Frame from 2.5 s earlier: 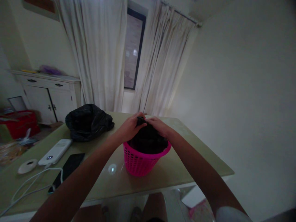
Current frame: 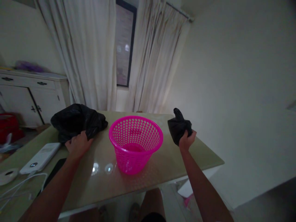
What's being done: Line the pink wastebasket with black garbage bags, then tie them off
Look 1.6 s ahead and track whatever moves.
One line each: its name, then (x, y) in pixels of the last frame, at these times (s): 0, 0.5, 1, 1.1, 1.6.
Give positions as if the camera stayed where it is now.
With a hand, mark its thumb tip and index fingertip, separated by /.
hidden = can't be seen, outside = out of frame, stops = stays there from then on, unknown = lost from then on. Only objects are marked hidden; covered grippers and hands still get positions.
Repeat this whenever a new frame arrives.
filled black garbage bag: (179, 128) (173, 144) (179, 147) stops
empty black garbage bag: (78, 122) (76, 110) (143, 96) (146, 106) (142, 140)
left hand: (94, 136)/(89, 135) (35, 97)/(62, 98) (150, 120)/(155, 117) (152, 140)/(149, 137) (148, 130)/(151, 119)
right hand: (187, 130)/(189, 129) (175, 136)/(181, 132) (158, 116)/(164, 103) (156, 123)/(154, 120) (165, 139)/(161, 129)

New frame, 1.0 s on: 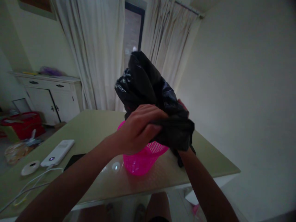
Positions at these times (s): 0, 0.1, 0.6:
empty black garbage bag: (152, 99) (154, 108) (149, 142)
left hand: (159, 123)/(163, 120) (160, 143)/(157, 139) (156, 132)/(158, 120)
right hand: (166, 118)/(172, 105) (164, 125)/(161, 122) (173, 142)/(169, 131)

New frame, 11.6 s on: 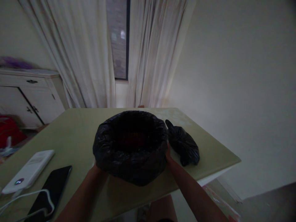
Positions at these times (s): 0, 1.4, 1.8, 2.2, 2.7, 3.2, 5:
empty black garbage bag: hidden (144, 149) (141, 162) (152, 141) (134, 142) (128, 135) (24, 114)

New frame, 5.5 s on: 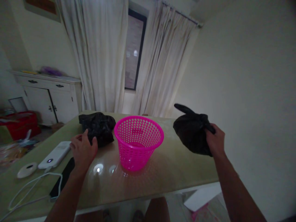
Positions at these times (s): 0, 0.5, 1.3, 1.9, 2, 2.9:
filled black garbage bag: (193, 132) (154, 118) (142, 135) (141, 130) (141, 131) (133, 150)
left hand: (97, 136)/(88, 129) (138, 136)/(133, 144) (136, 128)/(137, 126) (129, 119)/(126, 116) (130, 118)/(124, 119) (95, 160)/(86, 143)
right hand: (205, 127)/(203, 125) (158, 102)/(157, 97) (142, 122)/(142, 124) (152, 119)/(149, 122) (151, 121)/(148, 118) (174, 154)/(172, 152)

